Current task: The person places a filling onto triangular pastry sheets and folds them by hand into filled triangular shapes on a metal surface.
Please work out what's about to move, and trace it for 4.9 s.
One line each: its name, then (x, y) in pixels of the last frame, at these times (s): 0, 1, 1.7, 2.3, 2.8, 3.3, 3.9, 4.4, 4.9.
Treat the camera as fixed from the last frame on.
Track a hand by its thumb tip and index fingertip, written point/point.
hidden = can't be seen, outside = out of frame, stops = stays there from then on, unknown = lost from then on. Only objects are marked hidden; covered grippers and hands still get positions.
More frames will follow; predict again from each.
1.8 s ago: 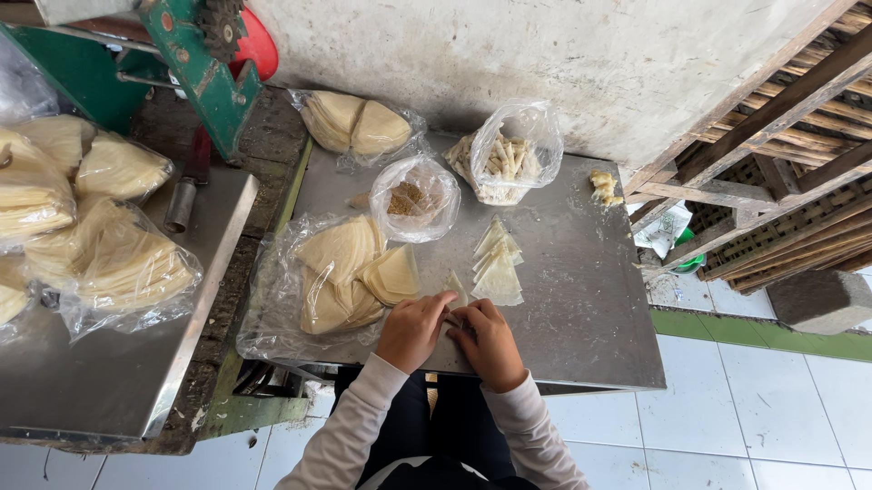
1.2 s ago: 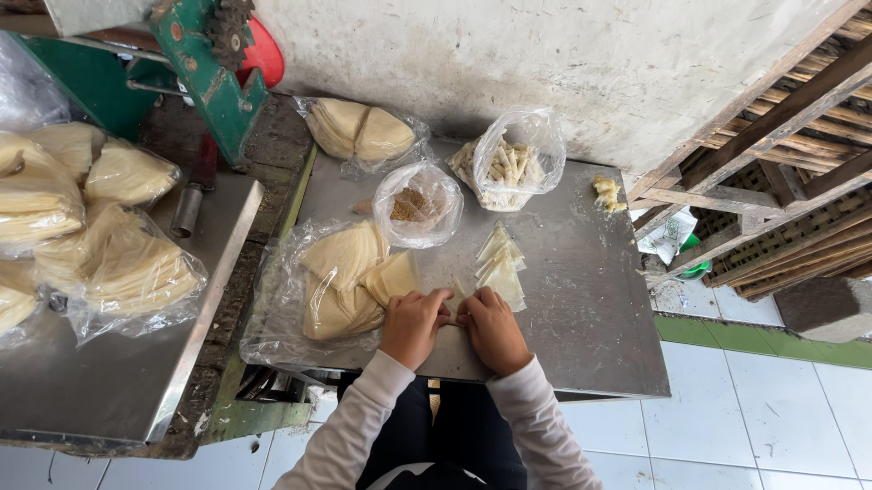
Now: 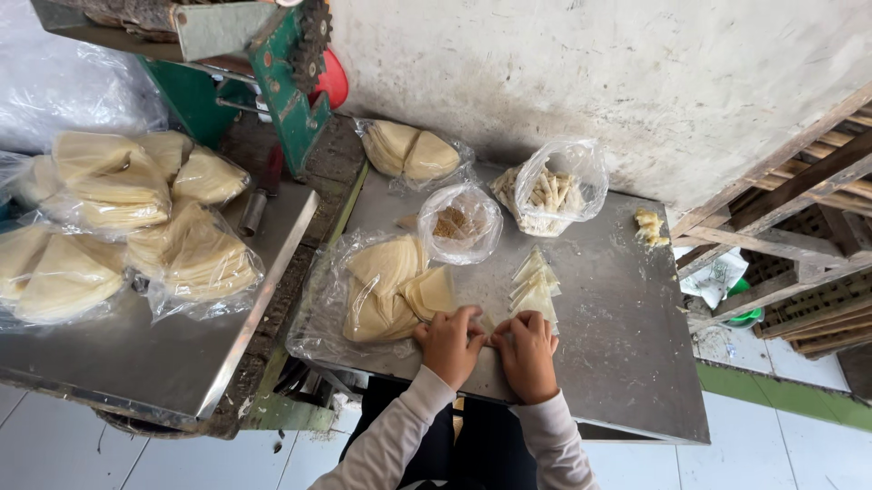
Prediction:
triangular pastry sheet: (538, 304) (538, 304) (538, 304) (538, 304) (537, 299) (567, 290) (487, 321) (488, 332) (488, 332)
left hand: (484, 337)/(480, 313) (475, 339)/(479, 320) (483, 306)/(468, 274) (496, 322)/(491, 292) (512, 311)/(512, 285) (519, 302)/(528, 290) (466, 321)/(466, 310) (475, 339)/(465, 309) (475, 342)/(464, 307)
right hand: (497, 338)/(497, 334) (489, 341)/(492, 334) (493, 305)/(512, 295) (564, 223)/(573, 219) (523, 329)/(530, 308) (584, 270)/(584, 268) (474, 348)/(475, 329) (456, 237)/(469, 231) (475, 232)/(475, 232)

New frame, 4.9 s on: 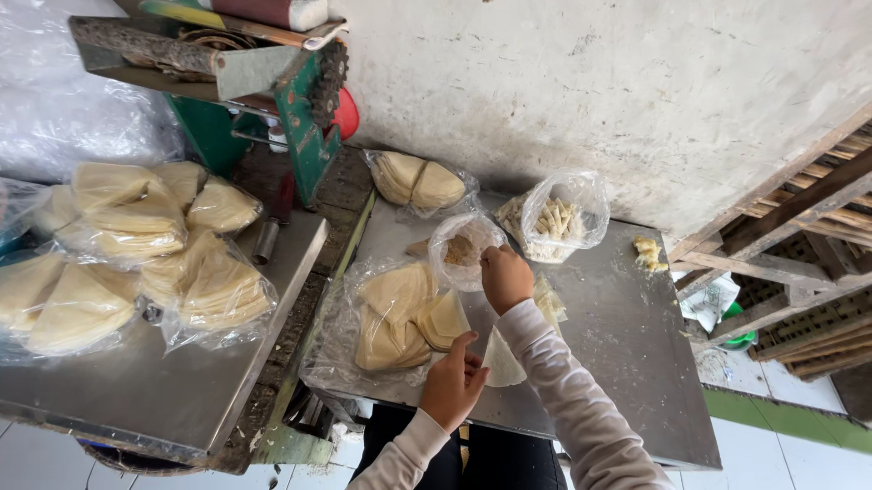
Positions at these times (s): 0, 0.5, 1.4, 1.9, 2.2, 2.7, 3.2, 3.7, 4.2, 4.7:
small clear plastic spoon: (476, 255) (473, 257) (521, 369) (528, 375) (545, 360) (488, 275) hidden hidden hidden hidden
left hand: (488, 371)/(476, 337) (486, 369)/(475, 336) (478, 363)/(469, 337) (478, 358)/(472, 335) (468, 360)/(470, 332) (489, 366)/(477, 332) (496, 368)/(481, 331) (495, 366)/(484, 329) (489, 365)/(496, 346) (489, 355)/(490, 336)
right hand: (484, 261)/(484, 261) (485, 263)/(488, 263) (545, 378)/(541, 375) (560, 383)/(552, 377) (565, 373)/(565, 366) (505, 276)/(511, 275) (519, 376)/(524, 373) (501, 374)/(502, 365) (495, 382)/(497, 364) (502, 358)/(502, 353)

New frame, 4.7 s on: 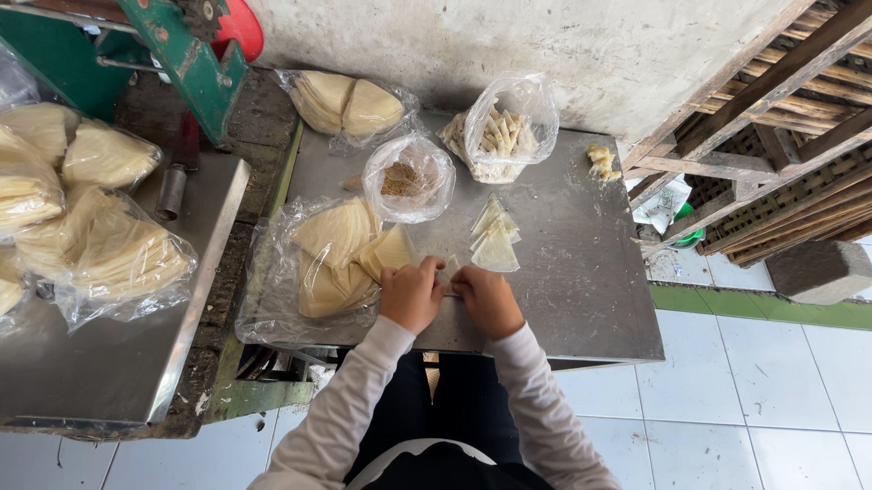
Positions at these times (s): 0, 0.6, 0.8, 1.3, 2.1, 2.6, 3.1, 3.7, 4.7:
left hand: (443, 286)/(443, 267) (444, 283)/(440, 267) (444, 283)/(442, 263) (446, 282)/(444, 261) (451, 286)/(450, 274) (434, 266)/(429, 235) (458, 258)/(449, 235) (471, 264)/(468, 247) (473, 262)/(461, 223)
right hand: (456, 287)/(456, 282) (454, 281)/(460, 277) (453, 283)/(457, 276) (455, 281)/(460, 276) (460, 293)/(462, 287) (447, 272)/(459, 259) (493, 218)/(493, 218) (435, 197)/(445, 180) (444, 195)/(441, 192)

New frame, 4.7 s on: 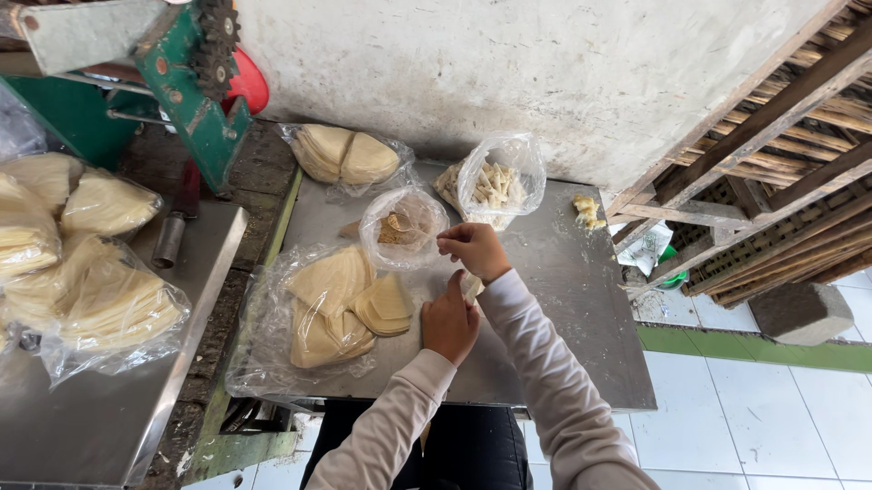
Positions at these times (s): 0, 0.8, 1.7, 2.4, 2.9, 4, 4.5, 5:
triangular pastry sheet: (470, 286) (470, 286) (470, 286) (506, 299) (503, 294) stops
small clear plastic spoon: (418, 234) (515, 308) (464, 246) hidden hidden hidden hidden hidden
left hand: (471, 307)/(460, 269) (474, 306)/(462, 273) (471, 303)/(464, 276) (479, 305)/(480, 278) (478, 307)/(485, 279) (479, 303)/(491, 282) (482, 299)/(485, 275) (485, 304)/(491, 282)
right hand: (442, 241)/(440, 238) (536, 318)/(536, 310) (472, 252)/(473, 245) (504, 319)/(515, 314) (489, 309)/(497, 300) (484, 314)/(488, 302) (490, 303)/(490, 302) (491, 308)/(496, 298)

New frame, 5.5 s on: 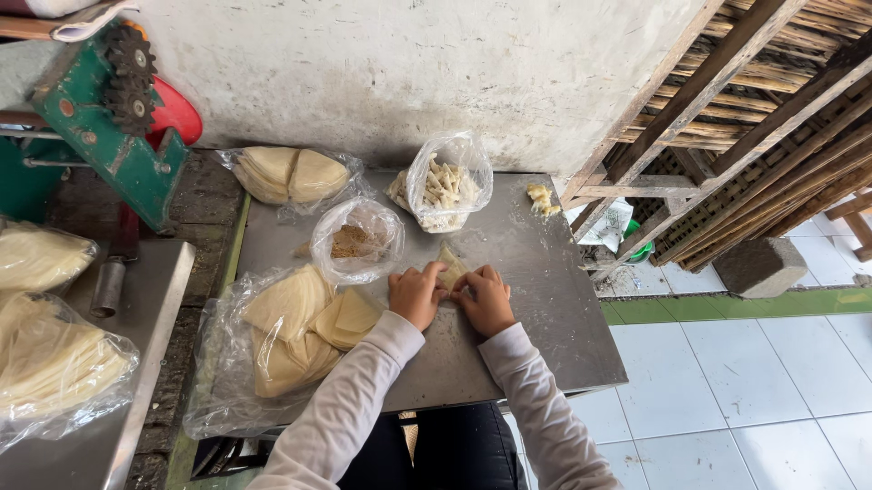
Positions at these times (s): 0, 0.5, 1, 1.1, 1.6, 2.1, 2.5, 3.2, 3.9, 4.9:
triangular pastry sheet: (451, 287) (449, 285) (444, 285) (443, 283) (447, 267) hidden hidden hidden hidden hidden
triangular pastry sheet: hidden hidden hidden hidden hidden (449, 292) (444, 300) (434, 313) (431, 325) (431, 325)
small clear plastic spoon: hidden hidden hidden hidden hidden hidden (377, 230) (369, 242) (454, 310) (465, 313)
left hand: (444, 291)/(445, 266) (443, 284)/(435, 264) (445, 300)/(432, 253) (446, 301)/(428, 250) (444, 302)/(425, 248) (440, 298)/(418, 253) (436, 295)/(425, 261) (424, 311)/(410, 275) (416, 335)/(402, 304) (407, 333)/(401, 305)
right hand: (450, 297)/(457, 291) (452, 289)/(460, 285) (451, 285)/(457, 279) (450, 281)/(458, 272) (454, 234)/(463, 232) (494, 210)/(492, 212) (387, 225)/(393, 216) (385, 248)/(385, 242) (479, 318)/(474, 313) (487, 318)/(485, 313)

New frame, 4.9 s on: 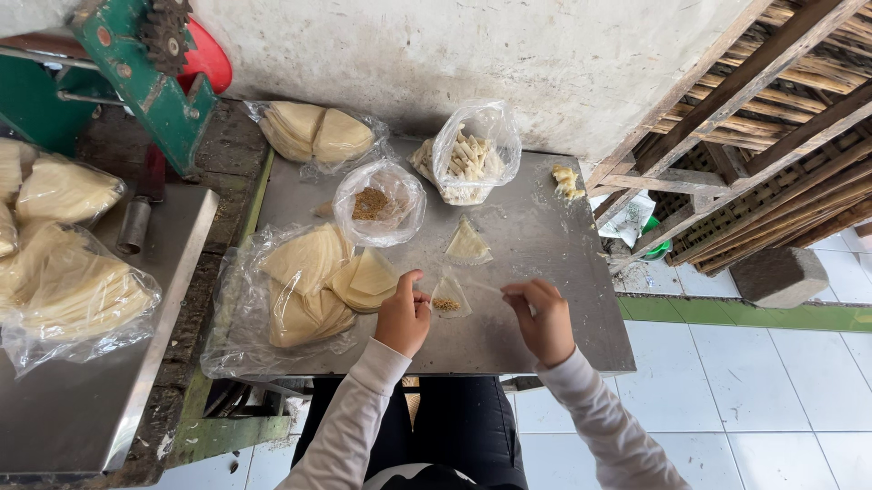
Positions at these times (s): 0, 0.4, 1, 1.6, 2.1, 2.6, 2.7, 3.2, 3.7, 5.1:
triangular pastry sheet: (448, 297) (448, 297) (450, 295) (449, 292) (446, 291) (449, 296) (448, 292) (451, 293) (450, 299) (450, 316)
small clear plastic spoon: (485, 287) (415, 220) hidden hidden hidden hidden hidden hidden hidden hidden
left hand: (424, 303)/(421, 274) (432, 301)/(424, 275) (445, 306)/(435, 274) (441, 315)/(448, 282) (447, 304)/(442, 278) (439, 303)/(447, 280) (442, 295)/(448, 274) (443, 296)/(454, 277) (442, 301)/(445, 268) (427, 270)/(423, 238)
right hand: (506, 295)/(504, 289) (429, 225)/(434, 212) (466, 311)/(470, 308) (453, 315)/(452, 304) (455, 301)/(454, 300) (454, 305)/(457, 299) (453, 299)/(457, 296) (455, 301)/(459, 293) (453, 299)/(459, 291) (453, 306)/(457, 293)

